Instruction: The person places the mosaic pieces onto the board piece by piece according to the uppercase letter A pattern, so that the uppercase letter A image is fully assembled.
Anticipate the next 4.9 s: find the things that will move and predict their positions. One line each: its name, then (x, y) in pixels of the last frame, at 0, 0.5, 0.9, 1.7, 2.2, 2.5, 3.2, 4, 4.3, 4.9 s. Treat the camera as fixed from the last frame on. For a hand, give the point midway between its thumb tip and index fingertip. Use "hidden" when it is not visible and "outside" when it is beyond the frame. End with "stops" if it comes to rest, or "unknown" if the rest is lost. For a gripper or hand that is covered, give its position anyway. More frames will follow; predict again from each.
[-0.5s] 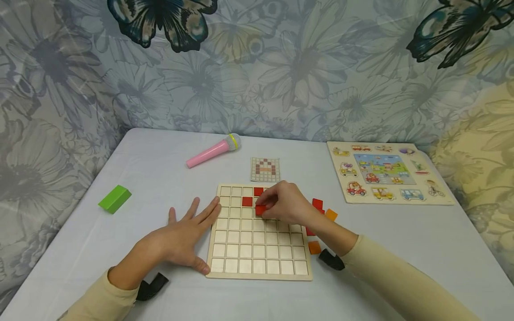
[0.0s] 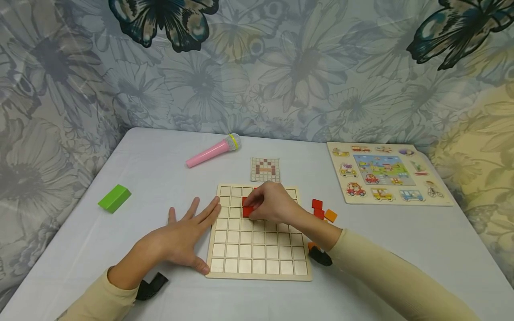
red square mosaic tile: (248, 211) (240, 211) (237, 212) stops
right hand: (254, 214) (247, 214) (243, 215) (242, 215) (244, 214) (252, 213) (268, 209) (291, 202) (301, 199) (324, 197)

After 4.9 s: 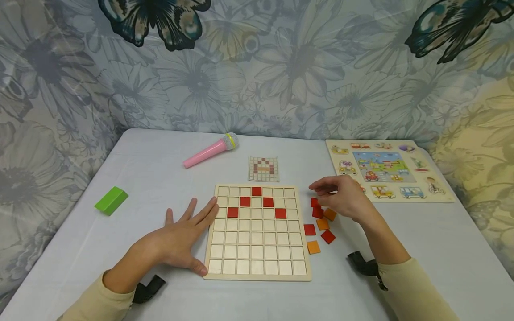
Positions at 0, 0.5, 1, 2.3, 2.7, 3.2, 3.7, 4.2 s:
red square mosaic tile: (316, 202) (316, 202) (316, 201) (317, 198) (317, 195) (309, 199) (296, 210) (286, 220)
right hand: (322, 196) (324, 202) (324, 201) (326, 198) (325, 197) (318, 200) (306, 211) (295, 222)

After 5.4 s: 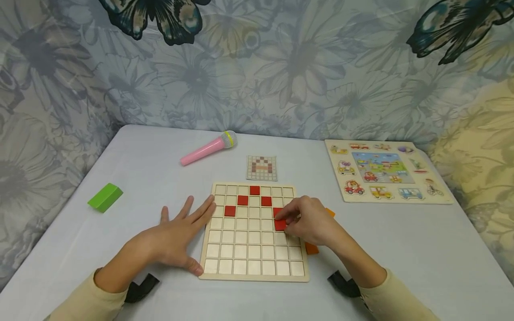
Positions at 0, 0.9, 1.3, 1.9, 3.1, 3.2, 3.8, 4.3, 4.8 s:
right hand: (290, 227) (288, 227) (288, 227) (305, 207) (320, 215) (320, 215) (319, 211) (318, 210) (317, 207)

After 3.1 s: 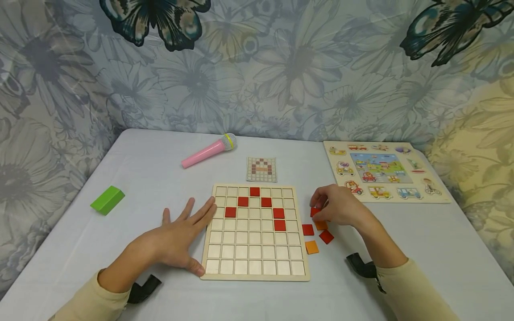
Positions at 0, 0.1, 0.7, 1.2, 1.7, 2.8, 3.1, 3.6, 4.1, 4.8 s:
red square mosaic tile: (316, 212) (316, 212) (314, 210) (312, 207) (310, 206) (289, 208) (277, 209) (255, 215) (240, 222) (231, 223)
right hand: (320, 215) (320, 214) (319, 211) (317, 210) (316, 207) (294, 210) (282, 211) (262, 219) (248, 225) (237, 226)

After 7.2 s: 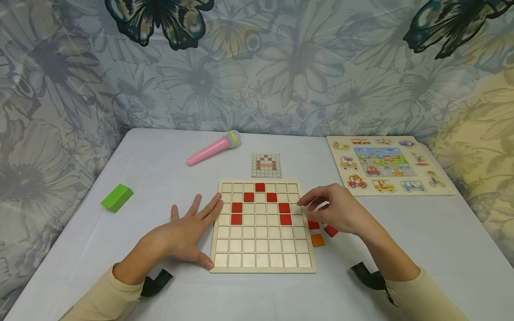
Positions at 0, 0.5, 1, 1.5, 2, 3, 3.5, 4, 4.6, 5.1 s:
red square mosaic tile: (314, 225) (314, 225) (314, 224) (313, 221) (316, 218) (308, 215) (299, 221) (290, 229) (288, 231) (287, 232)
right hand: (310, 211) (321, 223) (321, 225) (320, 223) (324, 221) (317, 217) (308, 224) (300, 231) (296, 234) (295, 234)

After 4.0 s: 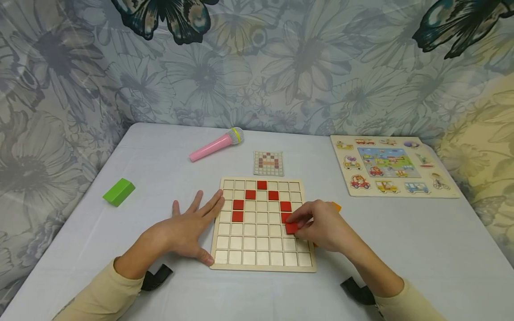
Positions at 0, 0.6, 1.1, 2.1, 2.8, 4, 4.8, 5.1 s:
right hand: (301, 231) (297, 233) (296, 234) (299, 229) (324, 221) (341, 235) stops

